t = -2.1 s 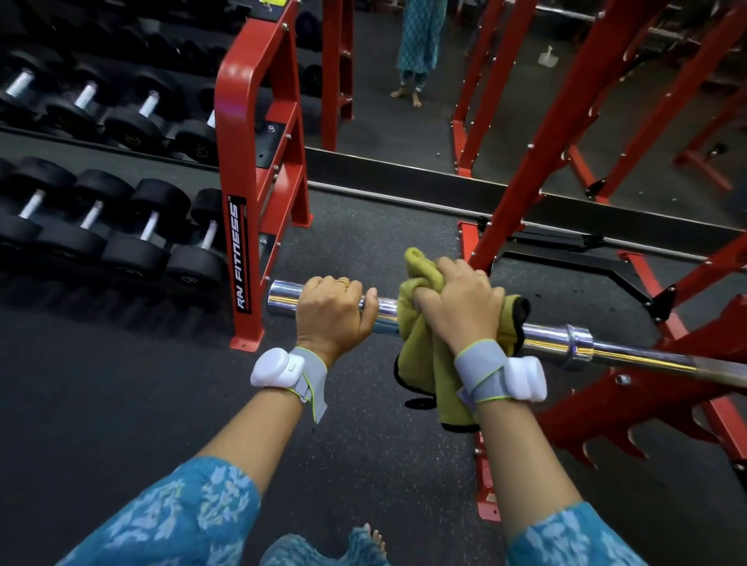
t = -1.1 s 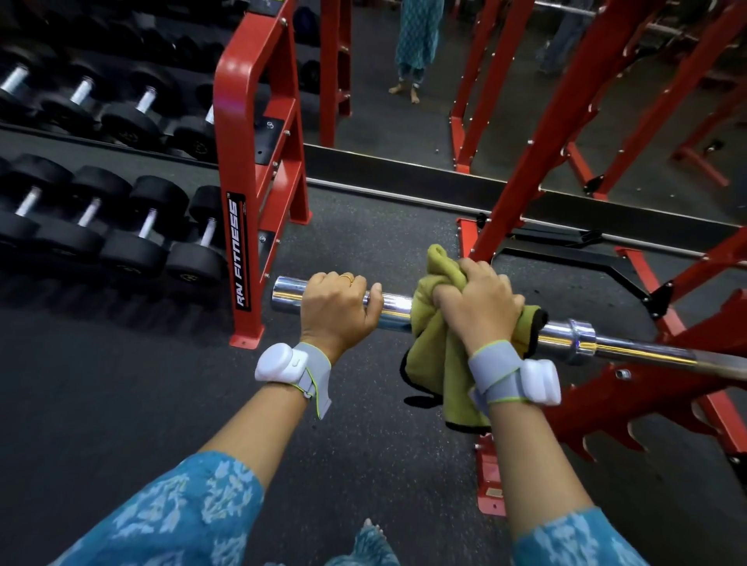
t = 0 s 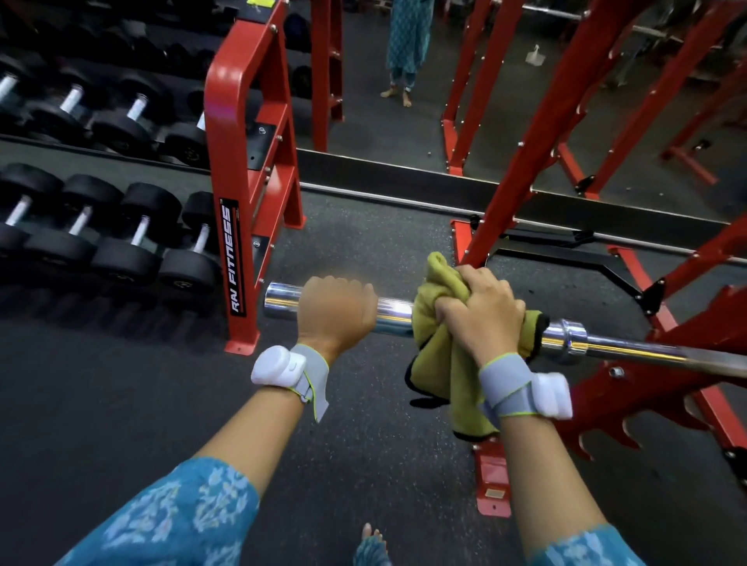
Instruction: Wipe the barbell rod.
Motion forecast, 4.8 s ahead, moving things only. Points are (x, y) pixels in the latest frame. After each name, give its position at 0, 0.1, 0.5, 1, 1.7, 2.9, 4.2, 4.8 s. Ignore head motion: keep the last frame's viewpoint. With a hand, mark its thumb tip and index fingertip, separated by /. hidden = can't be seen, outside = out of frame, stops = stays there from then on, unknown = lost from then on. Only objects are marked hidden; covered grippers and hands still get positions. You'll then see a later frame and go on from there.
olive green cleaning cloth: (456, 343) (447, 337) (456, 345) (454, 344) (434, 338) (391, 329) (331, 320) (319, 319)
left hand: (361, 282)/(345, 308) (361, 282)/(346, 306) (363, 281)/(348, 303) (363, 283)/(349, 301) (333, 263)/(324, 285) (279, 261)/(305, 273) (281, 263)/(286, 292) (256, 255)/(302, 268)
right hand: (442, 299)/(445, 277) (429, 287)/(433, 271) (434, 308)/(436, 280) (429, 306)/(435, 278) (410, 291)/(423, 275) (365, 277)/(381, 265) (297, 277)/(313, 255) (284, 274)/(298, 252)

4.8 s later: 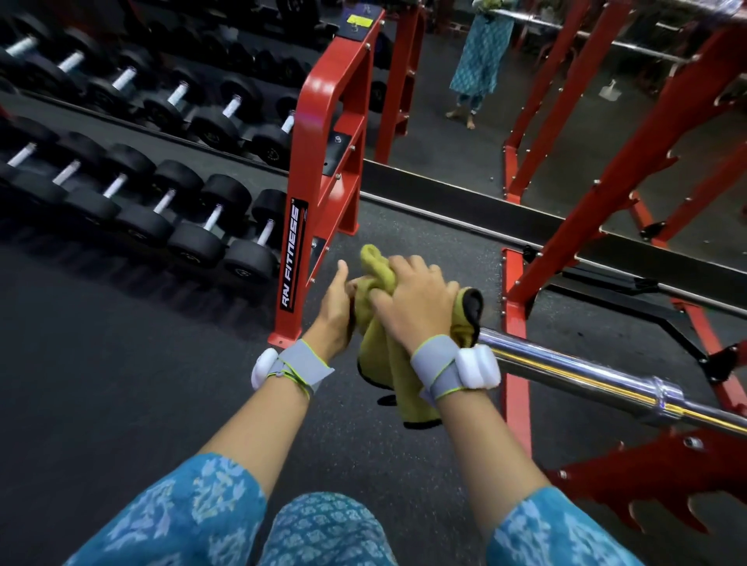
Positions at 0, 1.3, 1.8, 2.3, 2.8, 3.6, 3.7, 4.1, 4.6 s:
olive green cleaning cloth: (400, 334) (418, 332) (413, 331) (414, 332) (427, 347) (449, 355) (442, 347) (450, 355) (408, 329)
left hand: (346, 262)/(385, 281) (375, 281)/(386, 278) (363, 284)/(359, 291) (366, 280)/(364, 293) (370, 286)/(367, 293) (366, 282)/(365, 296) (365, 281)/(363, 295) (367, 282)/(369, 300) (362, 265)/(374, 292)
right hand: (375, 285)/(388, 265) (385, 357)/(392, 302) (378, 342)/(386, 293) (378, 341)/(389, 296) (395, 308)/(402, 284) (420, 317)/(423, 289) (420, 289)/(431, 280) (420, 326)/(426, 293) (384, 274)/(390, 269)

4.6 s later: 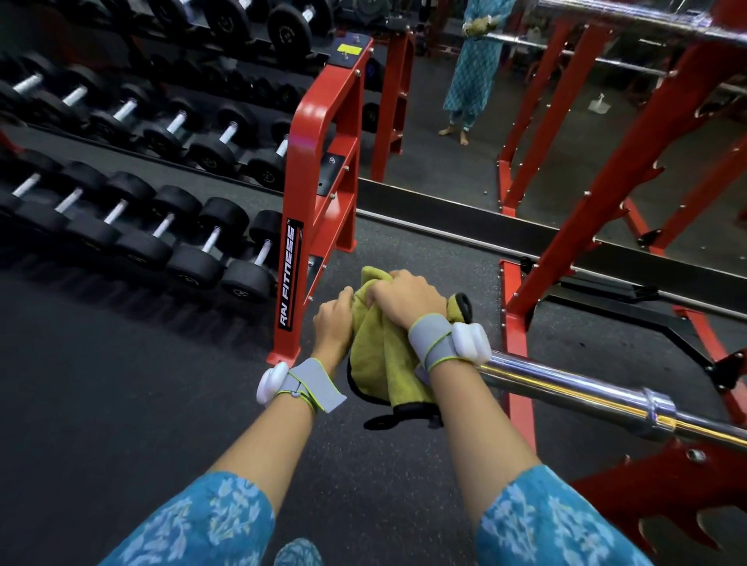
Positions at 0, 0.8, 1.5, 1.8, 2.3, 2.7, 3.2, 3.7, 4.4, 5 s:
olive green cleaning cloth: (397, 347) (401, 355) (402, 357) (438, 372) (412, 353) (413, 362) (454, 364) (414, 356) (412, 355) (377, 338)
left hand: (350, 285)/(363, 311) (353, 295)/(362, 324) (353, 297)/(364, 329) (344, 300)/(350, 329) (365, 306)/(363, 294) (358, 308)/(377, 302) (364, 302)/(379, 302) (359, 297)/(367, 308) (428, 313)/(416, 282) (410, 290)/(370, 286)
right hand: (371, 293)/(378, 287) (370, 312)/(386, 298) (366, 338)/(384, 311) (404, 346)/(420, 314) (389, 301)/(394, 297) (381, 319)/(389, 297) (430, 313)/(436, 307) (388, 300)/(412, 303) (472, 277)/(469, 292) (484, 314)/(497, 339)

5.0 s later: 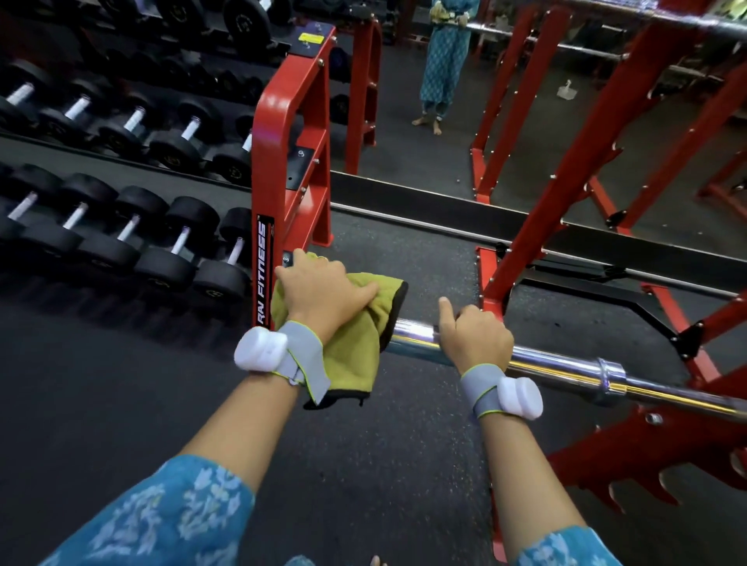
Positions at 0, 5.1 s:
olive green cleaning cloth: (342, 327) (317, 337)
left hand: (372, 277)/(333, 276) (305, 267)/(297, 280)

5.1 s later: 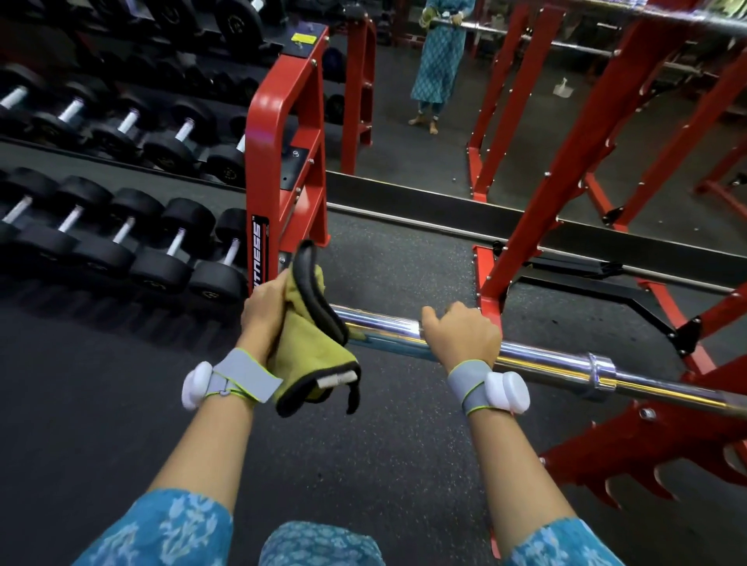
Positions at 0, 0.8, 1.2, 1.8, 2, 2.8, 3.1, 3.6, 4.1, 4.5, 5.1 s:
olive green cleaning cloth: (308, 336) (372, 331) (381, 338) (446, 350) (445, 354) (501, 367) (542, 376) (521, 374) (499, 370) (538, 377) (530, 374)
left hand: (294, 266)/(288, 279) (429, 279)/(414, 298) (352, 237)/(359, 262) (404, 269)/(390, 306) (409, 281)/(384, 318) (469, 290)/(429, 322) (477, 300)/(433, 335) (467, 288)/(430, 326) (465, 287)/(433, 320) (466, 291)/(431, 331) (468, 289)/(429, 327)
right hand: (433, 303)/(451, 320) (446, 281)/(444, 283) (327, 299)/(355, 255) (392, 346)/(420, 295) (382, 349)/(414, 293) (449, 363)/(473, 307) (504, 339)/(533, 316) (469, 368)/(491, 310) (439, 364)/(462, 309) (491, 339)/(519, 312) (499, 329)/(533, 310)

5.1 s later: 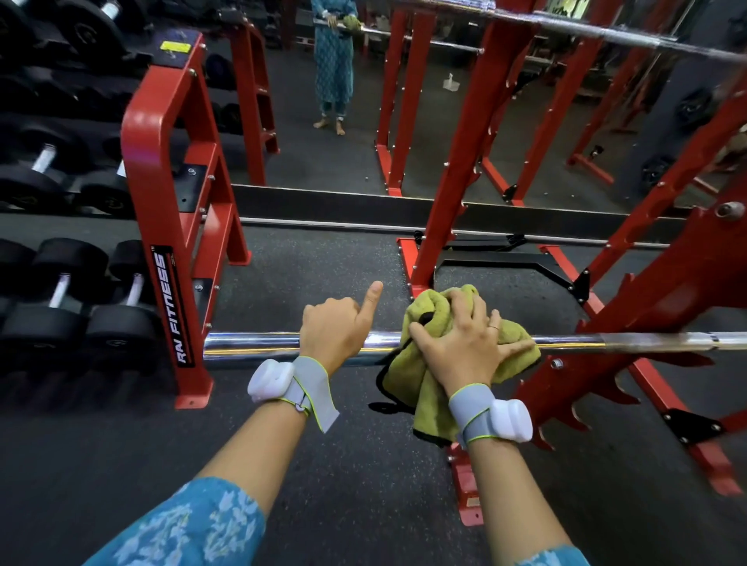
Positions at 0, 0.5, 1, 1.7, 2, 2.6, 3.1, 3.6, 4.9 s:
olive green cleaning cloth: (449, 357) (413, 361) (428, 359) (413, 374) (423, 380) (554, 494) hidden hidden outside
left hand: (380, 289)/(351, 334) (383, 292)/(356, 330) (381, 292)/(353, 331) (363, 273)/(346, 319) (345, 262)/(353, 300) (322, 145)/(345, 226) unknown
right hand: (415, 322)/(444, 297) (365, 354)/(389, 320) (396, 327)/(417, 308) (405, 323)/(411, 305) (423, 321)/(429, 297) (584, 400)/(548, 261) unknown

